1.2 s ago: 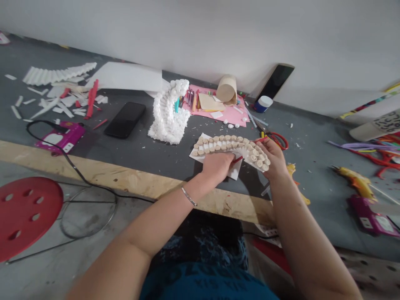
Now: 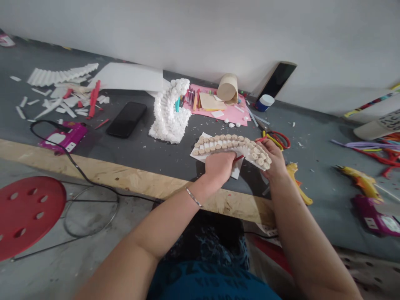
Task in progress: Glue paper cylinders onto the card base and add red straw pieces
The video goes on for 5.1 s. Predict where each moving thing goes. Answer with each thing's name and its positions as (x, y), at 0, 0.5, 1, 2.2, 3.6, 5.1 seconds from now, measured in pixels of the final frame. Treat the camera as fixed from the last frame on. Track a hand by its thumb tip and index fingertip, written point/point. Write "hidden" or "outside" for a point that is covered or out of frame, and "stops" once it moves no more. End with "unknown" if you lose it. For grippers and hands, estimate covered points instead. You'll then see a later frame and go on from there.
white card base with curved beige paper cylinders: (228, 151) (227, 151) (224, 147) (221, 146) (235, 136) (238, 140)
short red straw piece: (239, 158) (238, 158) (235, 156) (234, 154) (243, 139) (248, 144)
red straw piece: (261, 140) (260, 140) hidden hidden (268, 135) (260, 135)
left hand: (236, 158)/(232, 164) (233, 161)/(231, 163) (231, 158)/(228, 158) (225, 174)/(230, 171) (215, 160)/(224, 157) (222, 162)/(230, 157)
right hand: (257, 142)/(256, 143) (257, 143)/(257, 143) (251, 153)/(254, 151) (249, 149)/(250, 147) (266, 142)/(262, 140) (260, 141)/(256, 147)

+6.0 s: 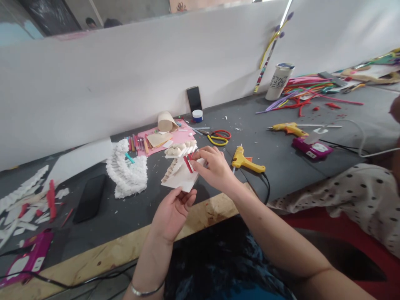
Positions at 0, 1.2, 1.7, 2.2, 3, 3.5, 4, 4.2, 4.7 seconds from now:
white card base with curved beige paper cylinders: (181, 167) (178, 166) (182, 167) (185, 178) hidden hidden (174, 157) (170, 166) (170, 172)
short red straw piece: (188, 165) (187, 168) hidden hidden hidden hidden (174, 166) hidden hidden
red straw piece: hidden (198, 161) (217, 165) hidden hidden hidden hidden hidden (188, 161)
left hand: (182, 189)/(184, 184) (178, 185)/(180, 182) (177, 185)/(180, 185) (177, 193)/(180, 186) (193, 171)/(189, 163) (187, 173)/(188, 175) (162, 177)/(160, 173) (171, 177)/(168, 170) (173, 178)/(173, 173)
right hand: (192, 162)/(193, 165) (201, 166)/(201, 168) (218, 163)/(218, 159) (196, 166)/(204, 172) unknown

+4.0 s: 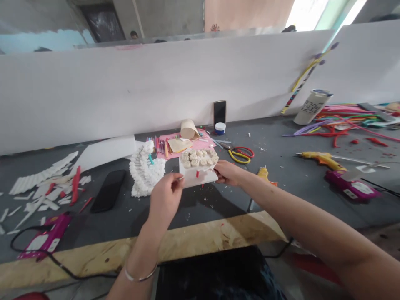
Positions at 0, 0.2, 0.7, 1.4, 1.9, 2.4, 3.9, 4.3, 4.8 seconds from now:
white card base with curved beige paper cylinders: (199, 166) (192, 174) (189, 178) (186, 183) (186, 183) (187, 180) (189, 176) stops
red straw piece: hidden hidden (209, 171) (202, 190) (203, 189) (201, 187) (200, 182) (219, 180) hidden
left hand: (184, 184)/(183, 179) (192, 185)/(190, 178) (191, 185)/(191, 180) (189, 196)/(190, 191) (189, 195)/(191, 190) (188, 192)/(191, 189) unknown
right hand: (205, 169)/(215, 169) (196, 175)/(206, 176) (204, 177)/(209, 180) (195, 196)/(188, 184) (196, 196)/(190, 182) (195, 193)/(187, 180) (199, 190)/(190, 173) (219, 181)/(216, 184) (203, 185)/(198, 184)

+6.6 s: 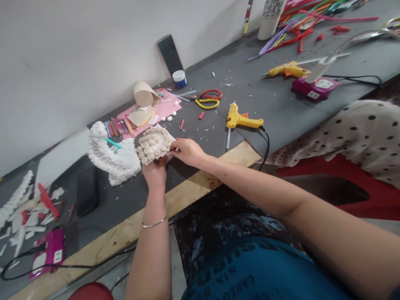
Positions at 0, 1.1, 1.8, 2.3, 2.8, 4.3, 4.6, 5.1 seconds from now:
white card base with curved beige paper cylinders: (155, 144) (154, 148) (159, 146) (159, 145) (162, 146) (147, 133) (143, 124) (142, 121)
short red straw piece: hidden hidden (166, 153) (167, 152) (169, 151) (151, 137) (148, 130) (146, 126)
red straw piece: hidden hidden (174, 154) (175, 149) (182, 156) (172, 139) (170, 136) (170, 134)
right hand: (169, 153)/(170, 154) (172, 157)/(174, 161) (169, 155)/(178, 154) (171, 153)/(179, 152) (173, 151)/(182, 147) (160, 127)/(166, 129) (159, 120)/(163, 123) (158, 116)/(162, 119)

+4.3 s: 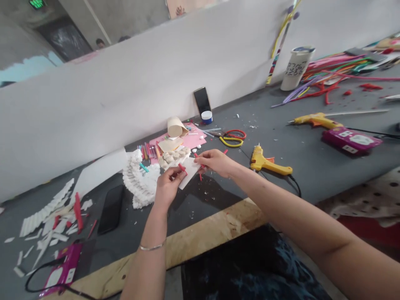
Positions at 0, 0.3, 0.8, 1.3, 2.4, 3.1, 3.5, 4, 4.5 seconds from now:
white card base with curved beige paper cylinders: (179, 164) (179, 157) (179, 154) (178, 163) (181, 167) (183, 168) (184, 168) (185, 164) (186, 169)
short red straw piece: (182, 167) (181, 161) (180, 158) (180, 164) (182, 168) (187, 171) (189, 171) (190, 169) (191, 174)
left hand: (186, 172)/(184, 170) (185, 168)/(184, 167) (183, 164)/(178, 161) (187, 170)/(185, 161) (189, 171)/(189, 169) (189, 171)/(189, 170) (190, 170)/(190, 170) (190, 168)/(190, 168) (188, 173)/(186, 167)
right hand: (192, 161)/(198, 164) (193, 156)/(196, 158) (193, 153)/(196, 155) (193, 155)/(197, 159) (197, 160)/(199, 164) (197, 161)/(201, 165) (199, 161)/(202, 164) (200, 160)/(203, 163) (201, 166)/(205, 169)

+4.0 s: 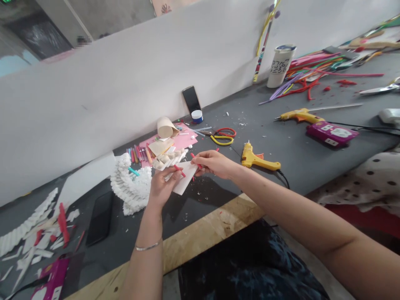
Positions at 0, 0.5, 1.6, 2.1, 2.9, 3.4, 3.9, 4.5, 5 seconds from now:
white card base with curved beige paper cylinders: (176, 167) (177, 171) (181, 181) (181, 183) (183, 187) (183, 187) (183, 187) (183, 181) (186, 178)
short red straw piece: (180, 172) (182, 176) hidden hidden (190, 196) (190, 196) (190, 192) (190, 188) (189, 178)
red straw piece: (196, 173) (200, 175) hidden hidden (224, 189) (209, 230) (213, 176) (206, 170) (210, 162)
left hand: (181, 170)/(181, 170) (180, 175)/(177, 169) (183, 190)/(173, 176) (182, 196)/(181, 193) (192, 259)/(194, 271) outside (180, 221)/(177, 210) (182, 206)/(179, 199) (185, 194)/(179, 195)
right hand: (190, 161)/(193, 164) (193, 168)/(196, 171) (203, 178)/(202, 180) (205, 178)/(205, 179) (222, 197)/(224, 192) (213, 243)/(210, 232) (218, 181)/(215, 182) (209, 175)/(209, 177) (214, 168)/(214, 171)

